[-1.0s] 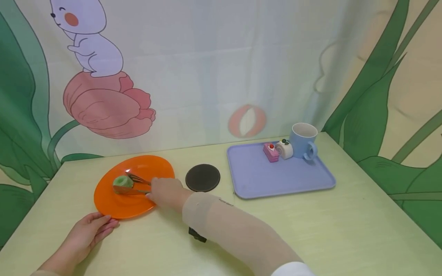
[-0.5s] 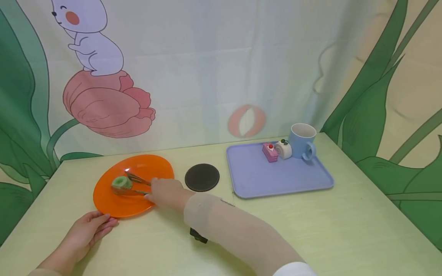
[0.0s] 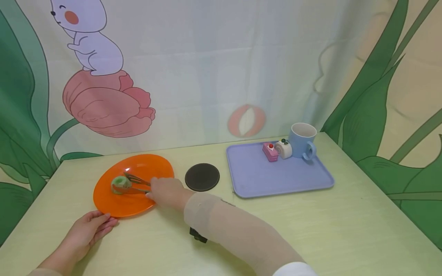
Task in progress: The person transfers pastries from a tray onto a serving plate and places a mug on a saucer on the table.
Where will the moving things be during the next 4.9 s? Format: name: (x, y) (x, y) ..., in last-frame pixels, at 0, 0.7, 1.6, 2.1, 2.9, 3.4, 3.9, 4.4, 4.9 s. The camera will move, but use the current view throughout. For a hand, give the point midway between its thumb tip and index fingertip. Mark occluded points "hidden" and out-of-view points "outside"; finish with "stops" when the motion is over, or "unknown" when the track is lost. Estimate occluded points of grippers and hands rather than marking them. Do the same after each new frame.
metal tongs: (139, 186) (140, 186) (148, 186) (151, 186) (159, 186) (165, 185) (169, 185) (174, 183) (180, 182)
right hand: (158, 189) (160, 190) (166, 190) (170, 191) (178, 191) (182, 189) (186, 190) (190, 189) (196, 188)

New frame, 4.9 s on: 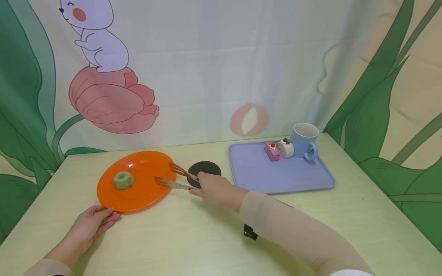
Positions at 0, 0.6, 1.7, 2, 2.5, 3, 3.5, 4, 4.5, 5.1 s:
metal tongs: (182, 179) (188, 178) (200, 175) (204, 174) (208, 173) (214, 171) (221, 170) (226, 170) (232, 169) (237, 168)
right hand: (198, 185) (203, 183) (212, 180) (215, 177) (220, 179) (225, 177) (231, 176) (237, 177) (241, 176) (245, 175)

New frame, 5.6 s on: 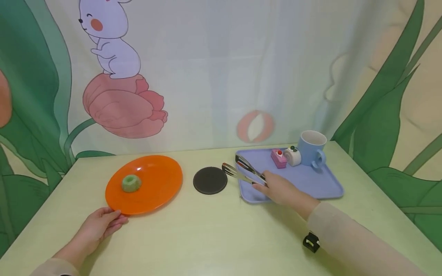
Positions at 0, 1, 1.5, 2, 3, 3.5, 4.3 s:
metal tongs: (247, 173) (261, 172) (265, 170) (270, 170) (276, 171) (279, 171) (284, 170)
right hand: (255, 180) (268, 179) (270, 175) (274, 174) (280, 179) (283, 178) (288, 178)

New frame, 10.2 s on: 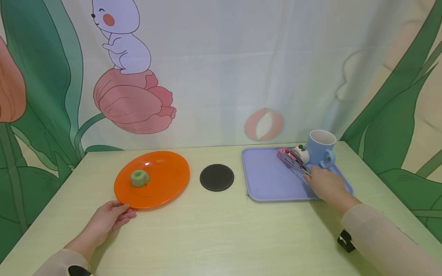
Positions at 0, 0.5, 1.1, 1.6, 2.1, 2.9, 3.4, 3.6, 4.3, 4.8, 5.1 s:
metal tongs: (298, 165) (298, 164) (296, 164) (293, 164) (290, 164) (284, 165) (280, 165) (277, 165) (271, 165) (268, 167) (267, 166)
pink cake slice: (285, 156) (285, 157) (282, 157) (279, 156) (275, 156) (269, 157) (265, 157) (262, 157) (255, 158) (252, 159) (251, 158)
right hand: (302, 173) (302, 173) (300, 174) (297, 174) (295, 174) (290, 174) (287, 174) (285, 175) (279, 175) stops

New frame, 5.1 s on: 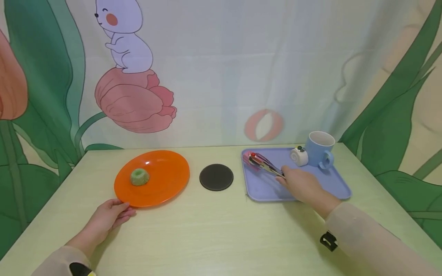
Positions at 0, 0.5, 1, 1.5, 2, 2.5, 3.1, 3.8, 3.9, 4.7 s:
metal tongs: (267, 166) (262, 167) (255, 166) (251, 166) (248, 166) (244, 166) (238, 166) (231, 165) (231, 165) (225, 164)
pink cake slice: (251, 159) (246, 159) (239, 159) (235, 159) (232, 159) (228, 160) (222, 160) (215, 160) (215, 160) (209, 160)
right hand: (276, 176) (272, 175) (265, 175) (262, 174) (260, 174) (256, 174) (250, 174) (244, 173) (243, 173) (237, 172)

